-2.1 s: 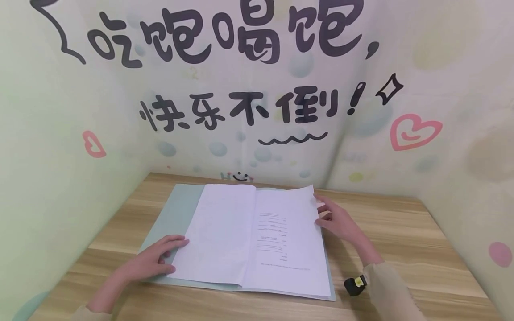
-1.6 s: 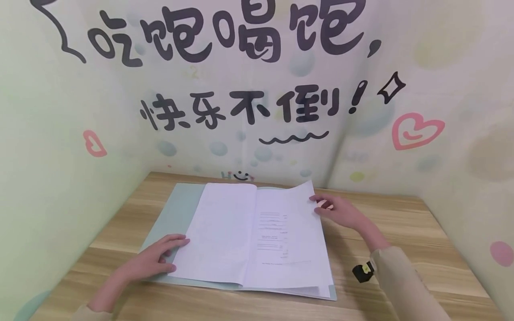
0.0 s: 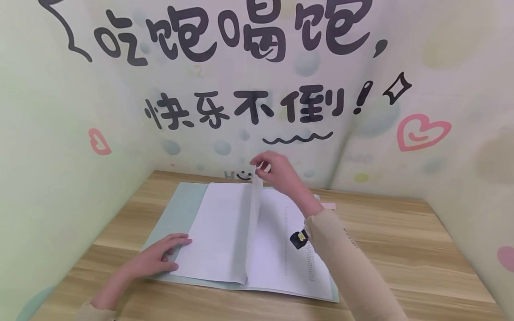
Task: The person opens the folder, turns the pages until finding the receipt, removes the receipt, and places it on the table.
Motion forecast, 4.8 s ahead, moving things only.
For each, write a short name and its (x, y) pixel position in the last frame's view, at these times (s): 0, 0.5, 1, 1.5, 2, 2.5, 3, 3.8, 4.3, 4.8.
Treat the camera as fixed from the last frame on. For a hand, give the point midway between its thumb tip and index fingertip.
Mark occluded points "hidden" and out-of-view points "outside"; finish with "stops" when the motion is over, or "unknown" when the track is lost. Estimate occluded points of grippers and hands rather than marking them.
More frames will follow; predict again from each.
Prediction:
white page with printed table: (252, 227) (239, 228) (224, 228) (220, 228) stops
right hand: (253, 167) (231, 171) (215, 179) (207, 187) (202, 198) (203, 208) (203, 213) (203, 217) (218, 199) (251, 184)

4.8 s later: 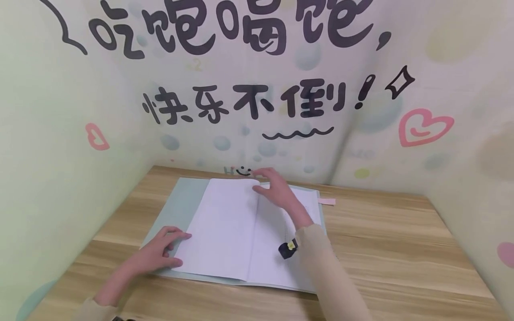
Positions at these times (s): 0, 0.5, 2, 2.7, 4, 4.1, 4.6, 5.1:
white page with sideways text: (283, 235) (283, 235) (283, 235) (289, 237) (279, 229) (277, 228) (258, 226) (243, 226)
right hand: (251, 180) (289, 177) (313, 207) (314, 207) (310, 185) (307, 183) (279, 167) (242, 162)

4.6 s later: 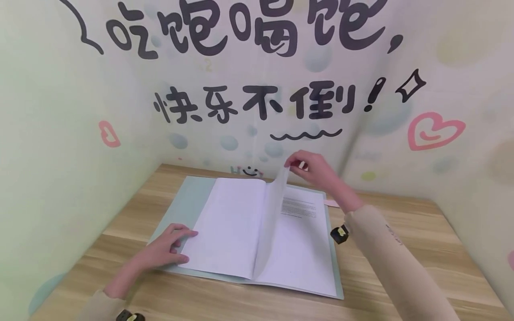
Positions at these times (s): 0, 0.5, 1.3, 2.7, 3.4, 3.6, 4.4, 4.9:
white page with sideways text: (271, 223) (255, 223) (227, 224) (223, 229) (223, 230) (224, 229) stops
right hand: (287, 167) (250, 162) (219, 175) (213, 201) (210, 208) (212, 208) (212, 208) (213, 197)

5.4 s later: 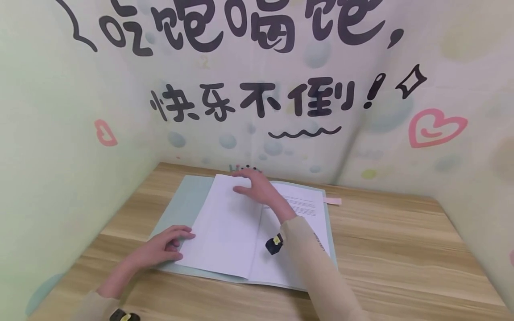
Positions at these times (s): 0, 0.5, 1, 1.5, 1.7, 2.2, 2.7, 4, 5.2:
white page with printed paragraph: (277, 250) (277, 250) (277, 250) (277, 250) (277, 250) (277, 250) (277, 250) (295, 238) (289, 237)
right hand: (232, 182) (262, 180) (291, 183) (315, 191) (319, 195) (320, 203) (320, 204) (321, 195) (315, 179)

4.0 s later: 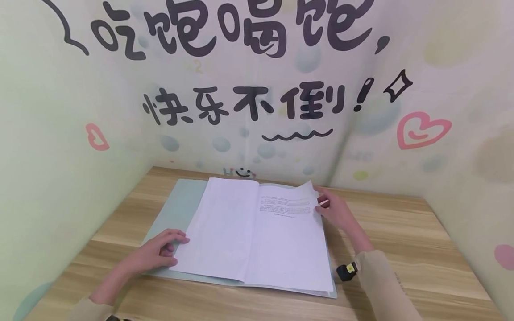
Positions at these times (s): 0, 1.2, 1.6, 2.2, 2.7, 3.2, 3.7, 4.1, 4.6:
white page with printed paragraph: (288, 236) (285, 229) (275, 225) (246, 228) (233, 225) (218, 229) (214, 230) stops
right hand: (314, 197) (308, 181) (293, 170) (260, 159) (235, 164) (219, 178) (208, 192) (206, 198) (205, 203)

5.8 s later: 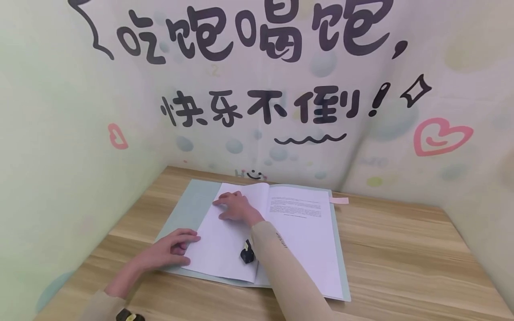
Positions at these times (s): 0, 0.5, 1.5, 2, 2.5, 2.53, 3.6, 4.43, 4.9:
right hand: (216, 210) (223, 199) (296, 182) (326, 196) (325, 208) (324, 209) (326, 206) (327, 206) (327, 201)

